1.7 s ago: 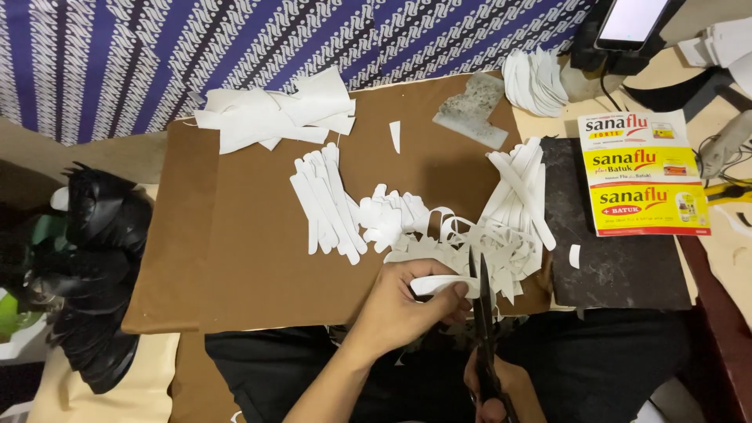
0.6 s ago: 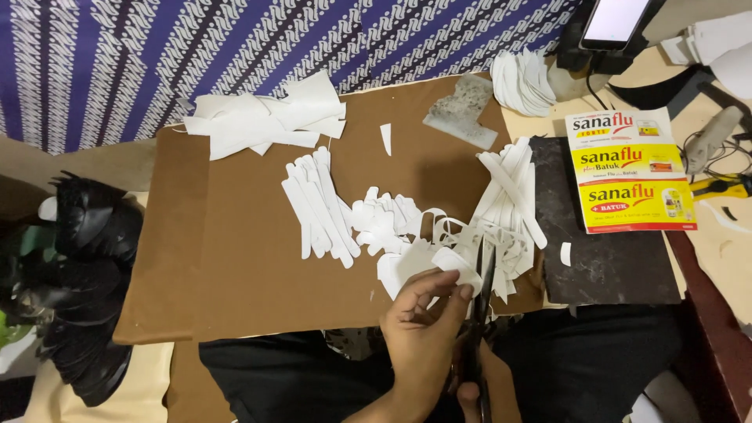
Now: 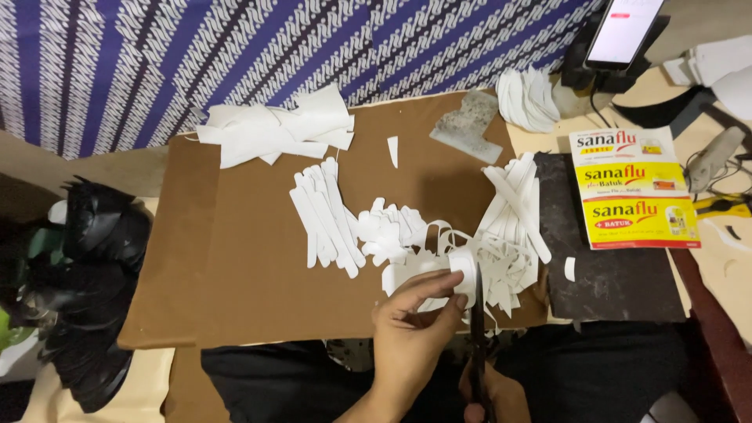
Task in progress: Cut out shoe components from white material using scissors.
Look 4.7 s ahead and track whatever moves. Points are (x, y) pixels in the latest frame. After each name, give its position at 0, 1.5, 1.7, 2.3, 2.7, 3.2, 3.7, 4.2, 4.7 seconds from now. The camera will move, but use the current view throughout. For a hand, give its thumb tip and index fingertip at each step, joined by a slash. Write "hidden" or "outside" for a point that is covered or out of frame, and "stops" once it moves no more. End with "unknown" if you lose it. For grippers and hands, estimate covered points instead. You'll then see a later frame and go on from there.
large black scissors: (478, 343) (490, 340) (491, 343) (484, 346) (484, 346) (490, 346) (497, 357) (519, 346) (465, 280)
short white rounded strip: (464, 275) (477, 298) (473, 302) (462, 310) (456, 303) (458, 295) (459, 276) (374, 251) hidden
left hand: (462, 299)/(461, 278) (459, 324)/(482, 300) (451, 313)/(479, 300) (480, 307)/(469, 324) (476, 306)/(471, 316) (481, 307)/(475, 311) (470, 284)/(436, 287) (383, 259)/(366, 251) (419, 291)/(407, 265)
right hand: (468, 376)/(467, 395) (506, 401)/(467, 381) (494, 396)/(470, 393) (489, 400)/(449, 373) (478, 364)/(463, 396) (504, 368)/(466, 387) (502, 392)/(496, 400) (505, 356)/(509, 380) (461, 306)/(481, 292)

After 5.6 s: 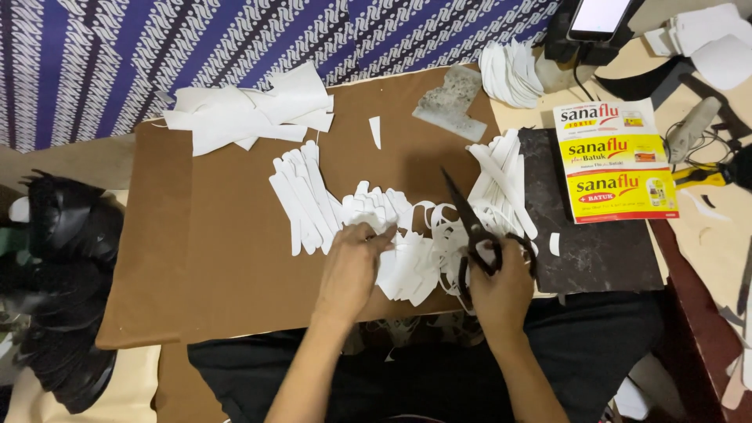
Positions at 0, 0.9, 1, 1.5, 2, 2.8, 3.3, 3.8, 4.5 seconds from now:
large black scissors: (477, 233) (500, 260) (490, 261) (446, 325) (453, 332) (457, 318) (473, 319) (475, 315) (474, 325)
white material piece: (396, 249) (428, 264) (410, 254) (409, 247) (419, 265) (419, 265) (443, 285) (445, 290) (433, 267)
left hand: (388, 247)/(394, 248) (435, 281)/(437, 256) (422, 270)/(418, 242) (425, 275)/(410, 246) (440, 290)/(425, 265) (443, 290)/(426, 262) (459, 315)/(452, 286) (451, 317)/(452, 285) (415, 293)/(424, 262)
right hand: (469, 257)/(488, 244) (446, 274)/(469, 271) (464, 280)/(458, 269) (442, 362)/(420, 328) (462, 386)/(428, 343) (445, 364)/(438, 358) (469, 366)/(434, 314) (454, 335)/(443, 338) (472, 321)/(454, 360)

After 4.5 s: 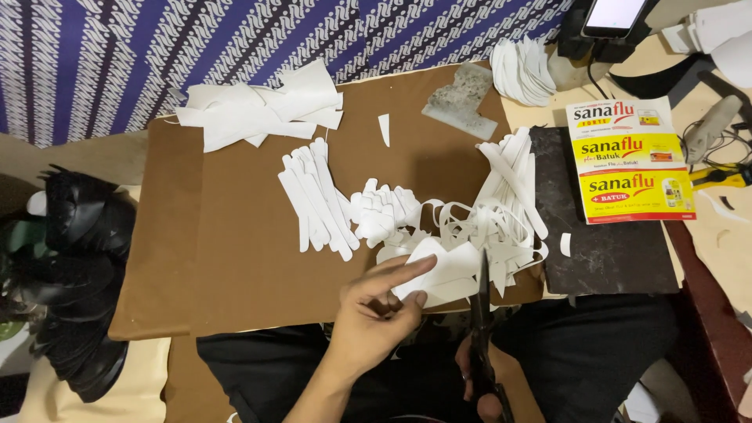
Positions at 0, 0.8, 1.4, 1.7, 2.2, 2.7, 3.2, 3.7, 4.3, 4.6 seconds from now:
white material piece: (439, 270) (430, 273) (454, 250) (460, 260) (460, 264) (459, 269) (468, 293) (461, 306) (445, 304) (445, 296)
left hand: (421, 297)/(430, 266) (409, 288)/(423, 260) (453, 290)/(434, 269) (459, 292)/(447, 269) (449, 288)/(444, 259) (448, 292)/(446, 256) (460, 316)/(465, 273) (462, 304)/(445, 322) (452, 293)/(446, 306) (450, 286)/(447, 300)
right hand: (479, 326)/(460, 365) (470, 334)/(467, 380) (477, 399)/(452, 387) (480, 390)/(443, 367) (458, 357)/(457, 372) (468, 388)/(462, 392) (469, 333)/(462, 382) (456, 344)/(452, 371) (467, 343)/(461, 391) (466, 356)/(465, 394)

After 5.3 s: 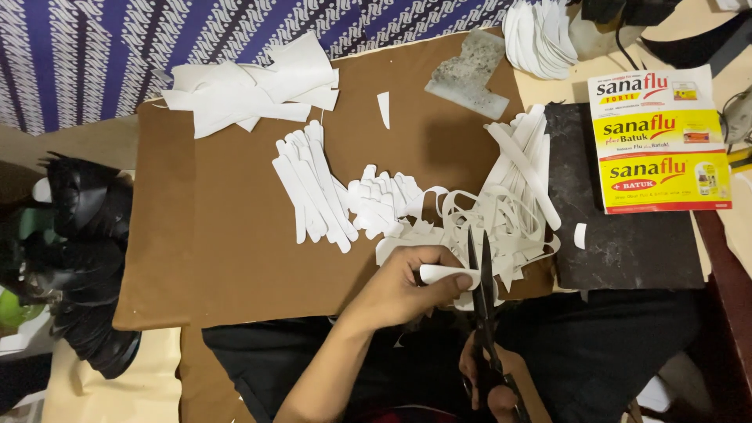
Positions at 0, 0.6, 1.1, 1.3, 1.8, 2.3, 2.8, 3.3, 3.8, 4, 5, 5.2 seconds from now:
large black scissors: (485, 321) (502, 323) (500, 312) (501, 309) (533, 296) (569, 303) (557, 317) (523, 266) (494, 308) (460, 331) (474, 329) (474, 324)
white material piece: (449, 276) (468, 239) (478, 233) (474, 227) (377, 208) hidden hidden hidden hidden hidden hidden hidden
white material piece with square tab: hidden hidden hidden hidden (495, 232) (485, 225) (465, 198) (480, 260) (427, 221) (426, 217) (465, 252) (465, 251)
left hand: (469, 280)/(465, 288) (483, 254)/(469, 265) (486, 245)/(468, 243) (476, 237)/(462, 226) (369, 207)/(369, 205) (484, 239)/(455, 222) (462, 209)/(452, 187) (454, 283)/(461, 213) (417, 259)/(408, 230) (410, 253)/(400, 225) (453, 297)/(441, 267) (453, 296)/(441, 266)
right hand: (517, 386)/(467, 375) (485, 343)/(482, 352) (482, 332)/(488, 349) (493, 332)/(487, 339) (513, 319)/(510, 317) (545, 321)/(551, 318) (542, 319)/(543, 316) (465, 303)/(491, 271) (485, 327)/(464, 325) (447, 370)/(439, 340) (459, 363)/(458, 375) (461, 365)/(457, 345)

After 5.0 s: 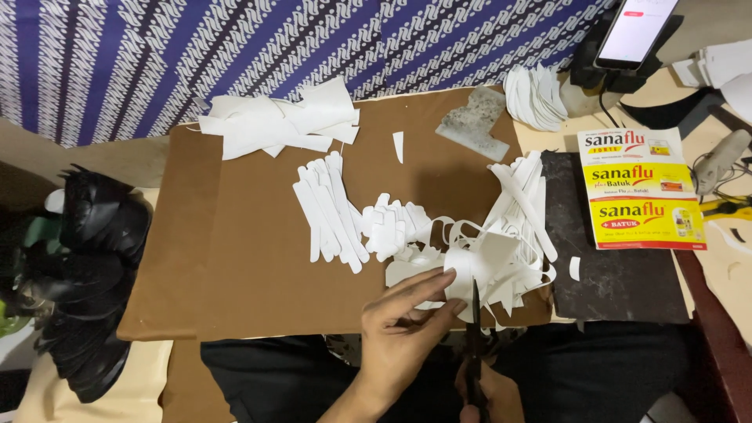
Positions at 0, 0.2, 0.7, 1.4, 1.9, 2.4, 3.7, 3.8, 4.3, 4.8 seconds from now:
large black scissors: (475, 350) (474, 347) (489, 352) (499, 351) (496, 355) (495, 358) hidden hidden (482, 344) (481, 351)
white material piece with square tab: (472, 269) (472, 269) (486, 305) (494, 327) (480, 323) (462, 316) (478, 285) (476, 282) (468, 289) (461, 281)
left hand: (462, 307)/(453, 278) (462, 306)/(453, 278) (478, 336)/(473, 308) (483, 354)/(488, 325) (466, 340)/(480, 318) (439, 320)/(456, 302) (481, 303)/(481, 296) (479, 304)/(481, 297) (472, 309)/(468, 294) (463, 308)/(457, 283)
right hand: (460, 382)/(459, 396) (461, 386)/(457, 368) (478, 394)/(468, 343) (481, 381)/(458, 370) (494, 401)/(468, 392) (476, 384)/(484, 408) unknown

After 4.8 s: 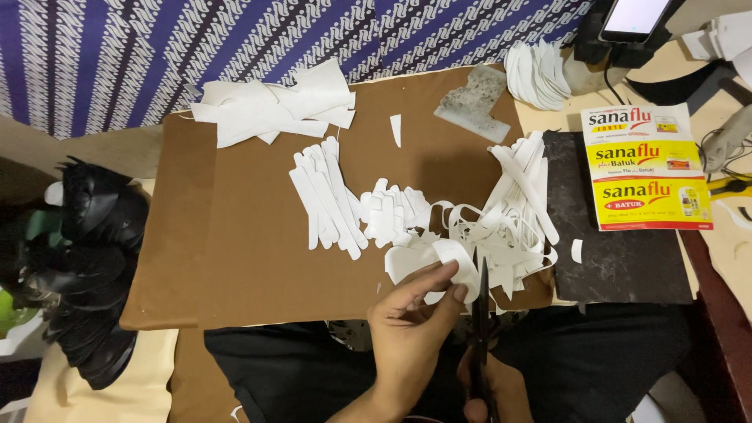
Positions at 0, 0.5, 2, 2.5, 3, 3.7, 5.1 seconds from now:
large black scissors: (479, 335) (478, 335) (486, 336) (484, 338) (486, 340) (493, 333) (531, 316)
white material piece with square tab: (458, 266) (459, 274) (475, 301) (471, 288) (462, 282) (470, 262) hidden
left hand: (460, 292)/(454, 268) (458, 303)/(453, 274) (485, 284)/(478, 301) (479, 279)/(474, 293) (485, 280)/(478, 287) (486, 274)/(456, 286) (460, 243)/(443, 230)
right hand: (478, 393)/(465, 390) (468, 371)/(466, 394) (492, 384)/(463, 377) (466, 367)/(465, 381) (478, 374)/(466, 390) (505, 370)/(473, 368) (511, 338)/(523, 338)

